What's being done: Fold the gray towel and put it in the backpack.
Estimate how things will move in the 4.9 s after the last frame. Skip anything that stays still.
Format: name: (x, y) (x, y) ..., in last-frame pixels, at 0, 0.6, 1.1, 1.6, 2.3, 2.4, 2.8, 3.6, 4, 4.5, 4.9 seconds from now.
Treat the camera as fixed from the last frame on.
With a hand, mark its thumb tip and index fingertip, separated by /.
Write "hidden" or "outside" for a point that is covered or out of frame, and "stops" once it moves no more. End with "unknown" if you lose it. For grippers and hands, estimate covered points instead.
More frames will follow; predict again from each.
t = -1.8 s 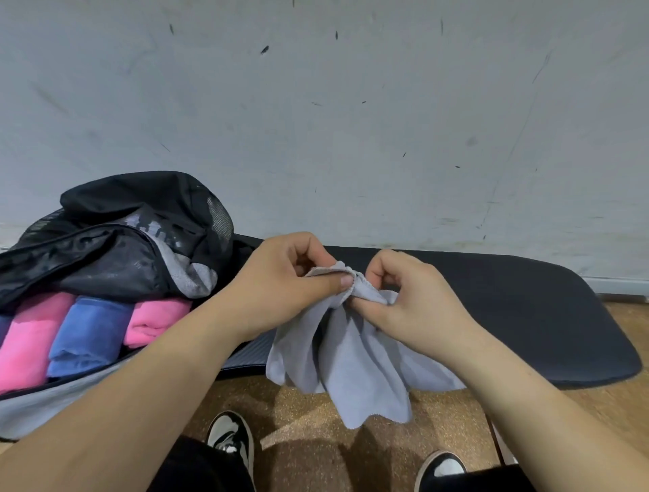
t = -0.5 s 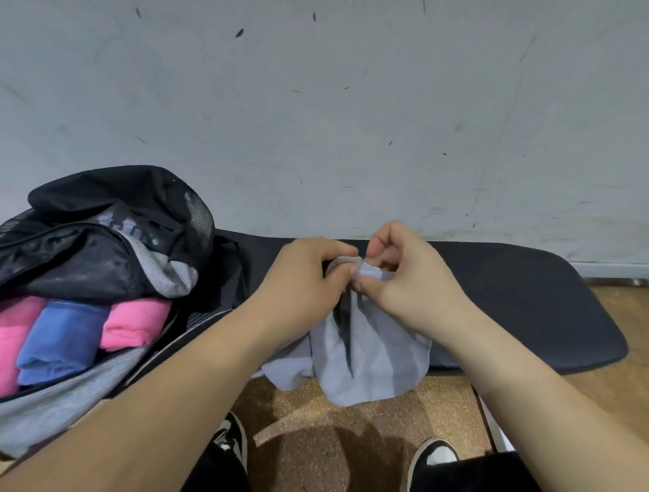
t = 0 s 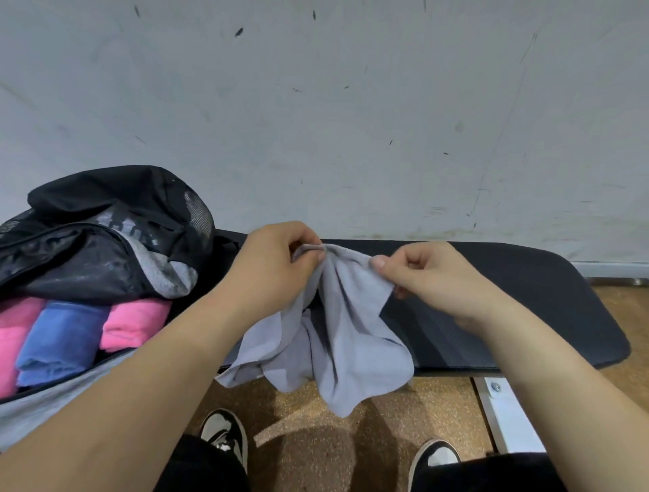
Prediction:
gray towel: (335, 330) (339, 340) (332, 341) (325, 338) (315, 339) (313, 343) (316, 355) (357, 355) (353, 356) (358, 352) (364, 349)
left hand: (319, 252)/(320, 256) (340, 255)/(357, 259) (333, 252)/(352, 254) (332, 258)/(345, 249) (328, 268)/(339, 268) (335, 279)/(345, 283) (287, 234)/(296, 250) (259, 250)/(266, 251) (260, 253)/(268, 254) (257, 249)/(266, 247) (264, 251)/(270, 256)
right hand: (374, 261)/(390, 283) (352, 256)/(343, 262) (348, 255)/(341, 262) (359, 235)/(323, 250) (349, 275)/(335, 236) (354, 304)/(329, 274) (378, 352)/(420, 330) (471, 333)/(503, 324) (490, 324)/(494, 320) (497, 340)/(484, 303) (513, 289)/(506, 298)

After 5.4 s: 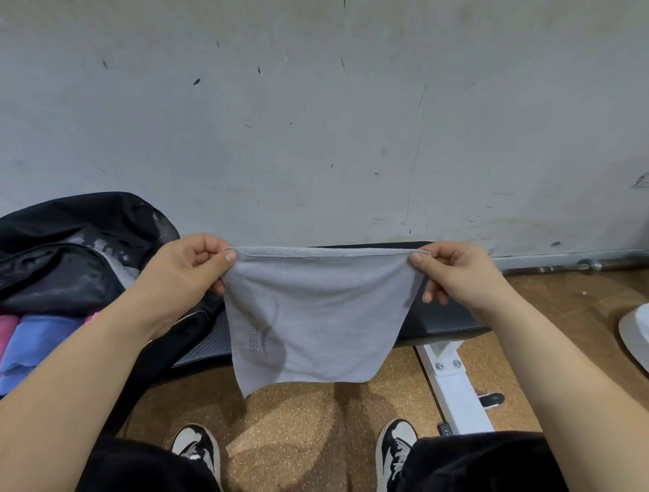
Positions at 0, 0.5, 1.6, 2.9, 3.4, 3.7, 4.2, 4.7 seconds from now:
gray towel: (316, 312) (314, 305) (302, 327) (310, 291) (303, 294) (303, 275) (307, 285) (307, 293)
left hand: (231, 254)/(233, 259) (222, 242)/(221, 250) (290, 260)/(298, 261) (260, 242)/(264, 245) (268, 243)/(272, 243) (264, 223)/(267, 218) (272, 295)/(277, 293) (274, 273)/(264, 259)
right hand: (412, 258)/(412, 262) (411, 239)/(406, 254) (301, 262)/(307, 266) (339, 235)/(324, 246) (327, 239)/(329, 239) (328, 223)/(329, 220) (340, 299)/(338, 290) (321, 267)/(329, 253)

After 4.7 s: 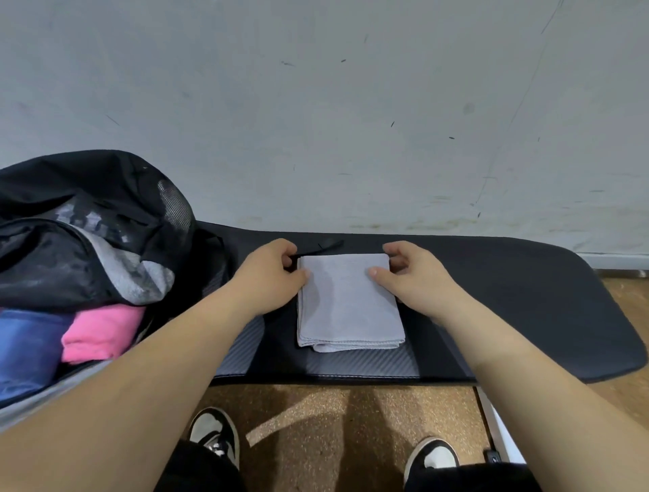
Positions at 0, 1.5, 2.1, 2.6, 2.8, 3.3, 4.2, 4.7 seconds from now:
gray towel: (348, 301) (347, 329) (113, 332) outside outside outside (24, 296) (69, 267)
black and gray backpack: (89, 289) (89, 289) (89, 289) (89, 289) (92, 303) (84, 300) (72, 303) (71, 300)
rolled blue towel: (29, 352) (29, 352) (29, 352) (29, 352) (29, 352) (29, 352) (29, 352) (5, 274)
rolled pink towel: (101, 333) (101, 333) (101, 333) (101, 333) (101, 333) (101, 333) (101, 333) (110, 264)
left hand: (307, 272)/(296, 250) (320, 303)/(332, 266) (106, 347)/(129, 312) outside outside outside (80, 344)/(66, 291) (88, 265)/(78, 256)
right hand: (371, 271)/(381, 249) (339, 323)/(339, 300) (118, 299)/(154, 308) (41, 306)/(15, 283) (51, 302)/(66, 268) (45, 232)/(68, 246) (11, 216)/(22, 227) outside/(5, 206)

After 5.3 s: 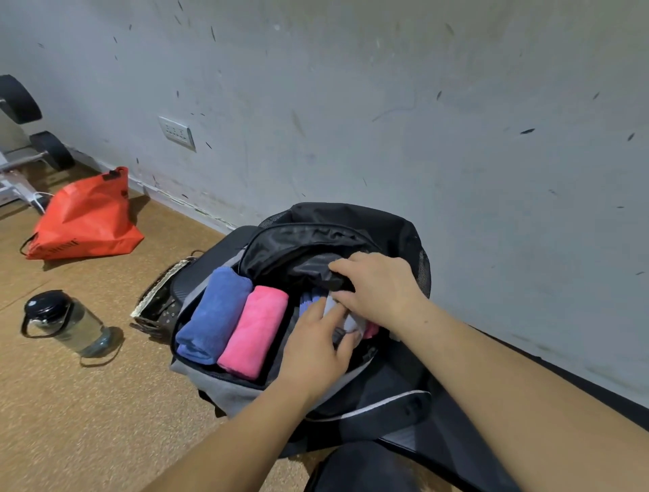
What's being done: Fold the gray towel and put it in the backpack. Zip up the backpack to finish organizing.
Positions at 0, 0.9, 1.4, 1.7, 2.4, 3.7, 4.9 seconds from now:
black and gray backpack: (309, 320) (298, 329) (297, 327) (294, 324) (297, 323) (313, 340) (331, 331)
rolled blue towel: (214, 315) (220, 300) (226, 296) (253, 270) (257, 266) (275, 280) hidden
rolled pink towel: (253, 332) (264, 322) (262, 314) (291, 287) (294, 284) (317, 287) hidden
rolled blue towel: (309, 302) (321, 317) (321, 317) (321, 317) (321, 317) (321, 317) hidden
left hand: (353, 333)/(354, 307) (268, 358)/(239, 302) (232, 344)/(243, 329) (269, 305)/(272, 292) (277, 288)/(268, 263) (314, 306)/(315, 297) (244, 334)/(239, 313)
right hand: (333, 284)/(331, 265) (299, 289)/(295, 255) (305, 240)/(310, 238) (300, 229)/(310, 229) (309, 233)/(316, 237) (404, 251)/(410, 258) (300, 368)/(310, 355)

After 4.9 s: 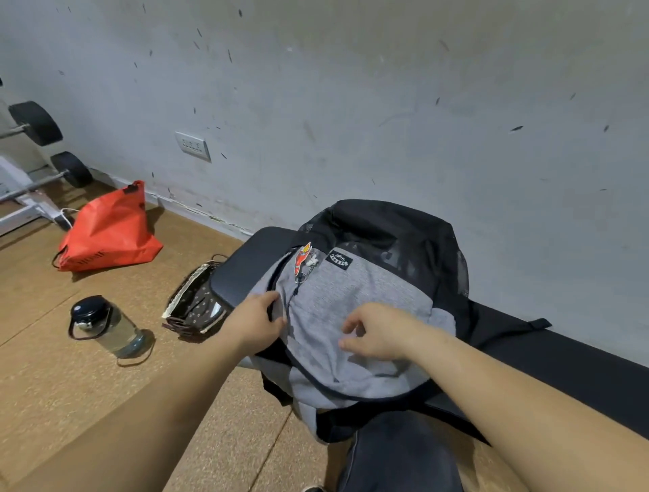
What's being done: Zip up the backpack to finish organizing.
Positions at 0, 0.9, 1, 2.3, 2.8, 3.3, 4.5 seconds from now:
black and gray backpack: (360, 309) (360, 304) (359, 304) (345, 302) (350, 309) stops
left hand: (285, 316)/(276, 301) (289, 258)/(289, 260) (284, 257)/(283, 261) (276, 385)/(263, 407) (268, 377)/(283, 375) (290, 405)/(282, 394) (281, 378)/(283, 373)
right hand: (338, 339)/(343, 331) (296, 262)/(288, 242) (300, 263)/(292, 241) (290, 331)/(264, 323) (291, 390)/(290, 393) (310, 401)/(312, 403) (275, 400)/(295, 396)

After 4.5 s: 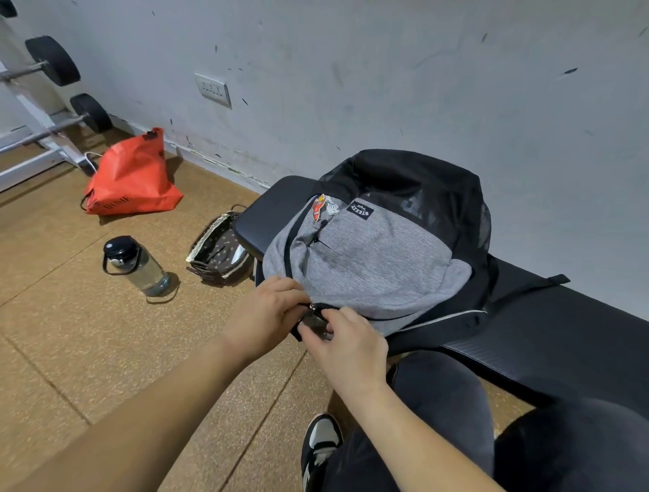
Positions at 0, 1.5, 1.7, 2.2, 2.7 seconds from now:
black and gray backpack: (380, 252) (378, 256) (373, 253) (369, 251) (359, 240)
left hand: (307, 309)/(308, 305) (376, 315)/(361, 320) (368, 309)/(352, 315) (369, 326)/(365, 322) (372, 308)/(359, 260)
right hand: (302, 326)/(320, 325) (439, 328)/(430, 330) (475, 316)/(461, 312) (471, 291)/(463, 287) (405, 251)/(432, 232)

